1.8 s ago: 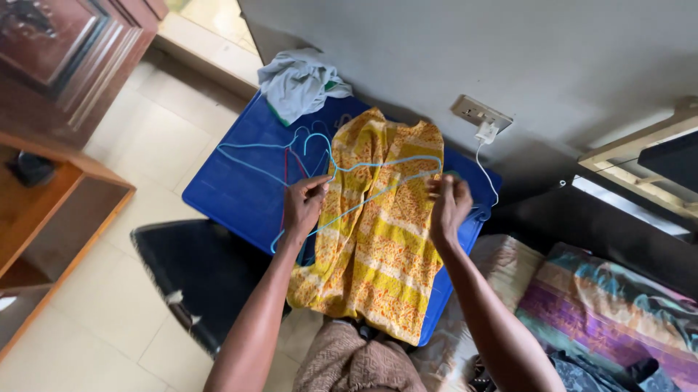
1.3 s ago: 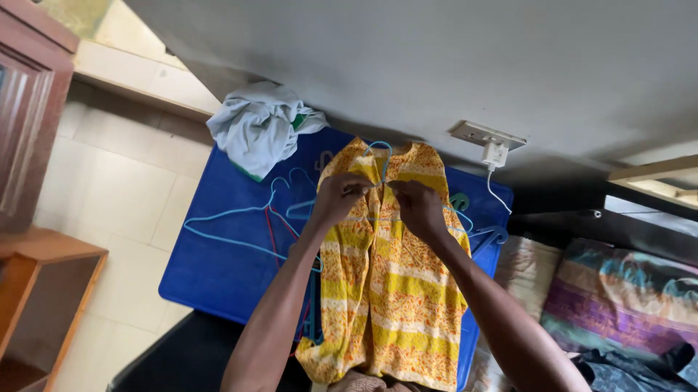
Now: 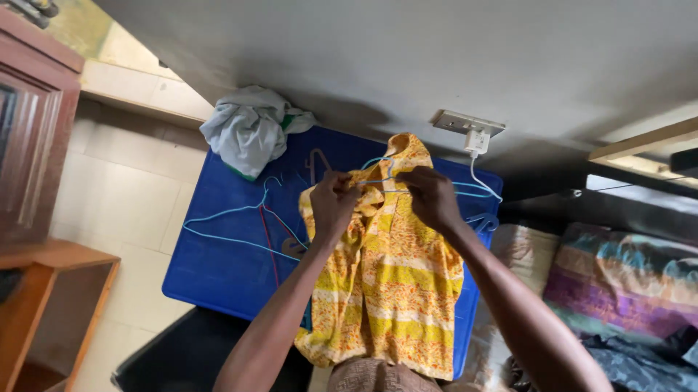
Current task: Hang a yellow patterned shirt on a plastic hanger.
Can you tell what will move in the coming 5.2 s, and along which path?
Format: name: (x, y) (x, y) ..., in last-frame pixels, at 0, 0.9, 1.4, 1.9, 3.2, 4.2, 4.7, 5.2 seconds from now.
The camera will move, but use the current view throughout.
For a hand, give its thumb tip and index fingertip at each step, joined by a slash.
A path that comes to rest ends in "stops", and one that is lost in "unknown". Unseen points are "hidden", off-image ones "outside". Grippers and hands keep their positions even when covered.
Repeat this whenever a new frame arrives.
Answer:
yellow patterned shirt: (384, 261) (394, 340) (384, 360) (373, 345) (380, 339) (398, 355) (400, 365) (413, 374)
light blue hanger: (390, 183) (403, 278) (347, 306) (325, 341) (336, 318) (373, 328) (408, 321) (459, 329)
left hand: (355, 188)/(347, 179) (409, 305)/(399, 287) (328, 310)/(335, 304) (325, 364)/(330, 355) (309, 352)/(322, 338) (345, 355)/(350, 350) (275, 391)/(274, 382) outside
right hand: (413, 187)/(399, 177) (423, 276)/(409, 270) (415, 317)/(415, 321) (351, 270)/(374, 236) (449, 260)/(449, 248) (463, 336)/(459, 331) (489, 331)/(489, 321) (508, 318)/(524, 314)

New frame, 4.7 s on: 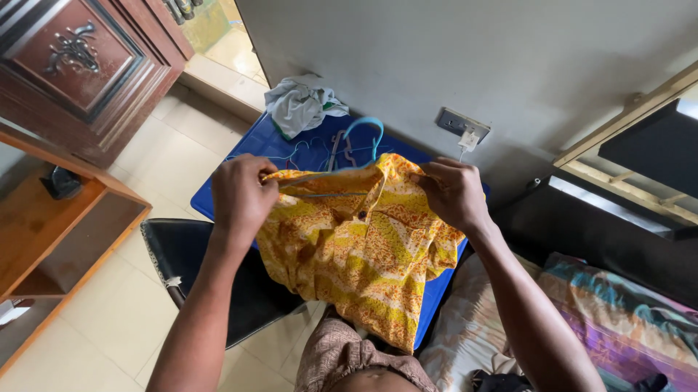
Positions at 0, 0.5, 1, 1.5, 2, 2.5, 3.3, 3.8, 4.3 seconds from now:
yellow patterned shirt: (358, 245) (366, 236) (375, 242) (376, 245) (373, 237) (374, 244) (372, 250) (372, 240) (376, 227)
light blue hanger: (369, 169) (398, 159) (407, 165) (396, 169) (409, 154) (409, 170) (380, 184) (362, 177) (362, 169)
left hand: (269, 176)/(271, 169) (305, 151)/(297, 155) (306, 177)/(307, 165) (325, 169)/(310, 169) (297, 205)/(287, 186) (290, 185)/(300, 172) (333, 196)/(339, 182) (335, 200)/(339, 193) (356, 208)/(347, 209)
right hand: (421, 180)/(421, 170) (435, 172)/(447, 174) (444, 176)/(454, 176) (439, 181)/(439, 172) (451, 168)/(454, 169) (450, 180)/(451, 185) (414, 196)/(417, 195) (392, 192)/(391, 184) (359, 186)/(365, 184)

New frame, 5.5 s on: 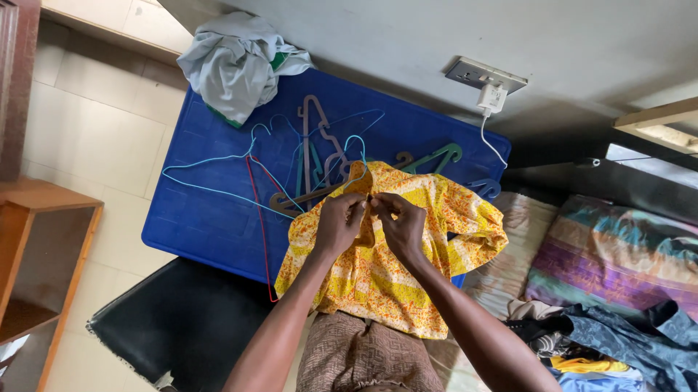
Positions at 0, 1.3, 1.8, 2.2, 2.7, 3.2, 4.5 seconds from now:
yellow patterned shirt: (382, 256) (376, 251) (377, 255) (381, 265) (403, 329) outside outside
light blue hanger: (364, 180) (364, 180) (351, 193) (372, 196) (408, 263) outside outside
left hand: (366, 203)/(366, 198) (341, 200)/(346, 190) (311, 223)/(310, 211) (321, 224)/(318, 218) (345, 300)/(341, 300) outside outside
right hand: (375, 202)/(378, 195) (381, 188)/(379, 181) (394, 194)/(391, 169) (411, 193)/(408, 182) (453, 252)/(451, 243) (432, 375)/(433, 373) outside

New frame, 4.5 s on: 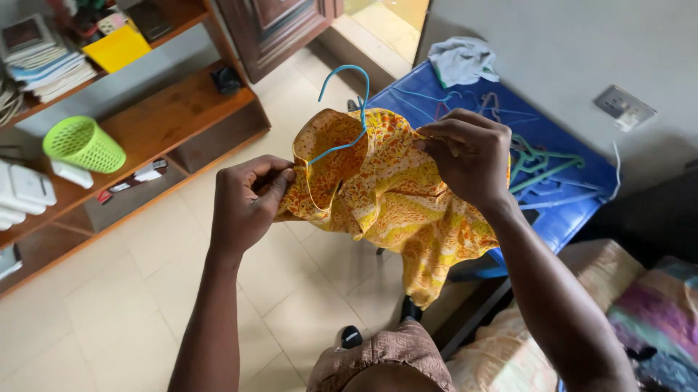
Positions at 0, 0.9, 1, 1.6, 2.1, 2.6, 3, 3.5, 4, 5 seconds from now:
yellow patterned shirt: (393, 187) (293, 201) (301, 208) (238, 223) (261, 200) (249, 215) (258, 220) (251, 237) (268, 191) (274, 186)
light blue hanger: (358, 147) (248, 147) (256, 160) (204, 161) (203, 177) (197, 185) (197, 207) (234, 177) (259, 117) (255, 121)
left hand: (289, 172)/(294, 172) (155, 202)/(137, 195) (203, 230)/(180, 214) (163, 231)/(144, 236) (189, 194)/(187, 192) (175, 195)/(172, 194) (190, 221)/(189, 221) (219, 190)/(217, 190) (178, 223)/(133, 195) (164, 180)/(162, 179)
right hand: (423, 142)/(423, 130) (324, 126)/(323, 115) (325, 134)/(321, 128) (284, 112)/(279, 110) (287, 105)/(285, 102) (329, 141)/(320, 133) (317, 132)/(323, 124) (294, 138)/(280, 122) (308, 110)/(307, 109) (319, 118)/(314, 100)

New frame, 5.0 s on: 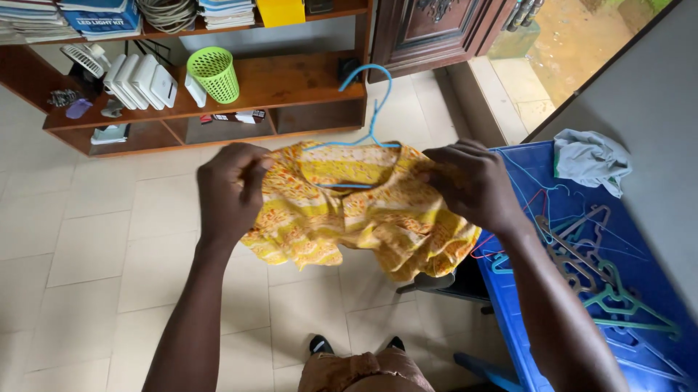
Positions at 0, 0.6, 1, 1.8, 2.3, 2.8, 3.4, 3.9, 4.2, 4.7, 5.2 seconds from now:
yellow patterned shirt: (354, 212) (295, 218) (259, 200) (156, 153) (104, 116) outside outside outside outside outside outside
light blue hanger: (369, 148) (307, 150) (276, 139) (157, 93) (75, 72) outside outside outside outside outside outside
left hand: (268, 161)/(267, 160) (229, 177)/(217, 180) (191, 175)/(182, 179) (85, 135)/(79, 137) (21, 116)/(20, 120) outside outside outside outside outside outside
right hand: (427, 171)/(432, 153) (380, 159)/(381, 149) (270, 199)/(278, 200) (219, 81)/(208, 70) (117, 56)/(107, 48) outside outside outside outside outside outside

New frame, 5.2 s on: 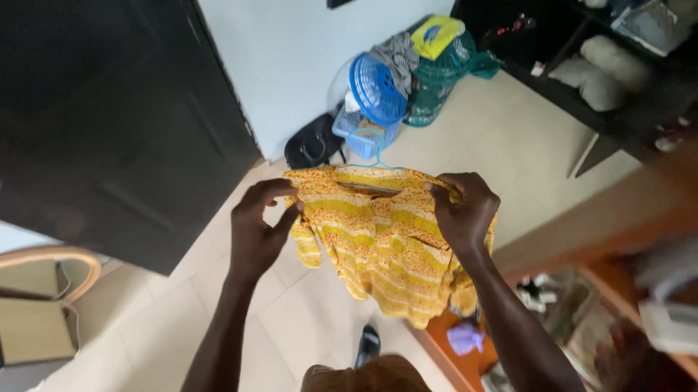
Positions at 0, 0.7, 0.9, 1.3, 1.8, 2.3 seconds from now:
yellow patterned shirt: (382, 237) (359, 70) (367, 42) (417, 31) (505, 10) outside
light blue hanger: (380, 171) (367, 37) (379, 17) (433, 4) outside outside
left hand: (300, 207)/(293, 190) (321, 46)/(319, 29) (338, 21)/outside (391, 3)/outside outside outside
right hand: (434, 186)/(442, 179) (411, 57)/(417, 48) (415, 37)/(423, 30) (466, 24)/(473, 16) (563, 2)/outside outside

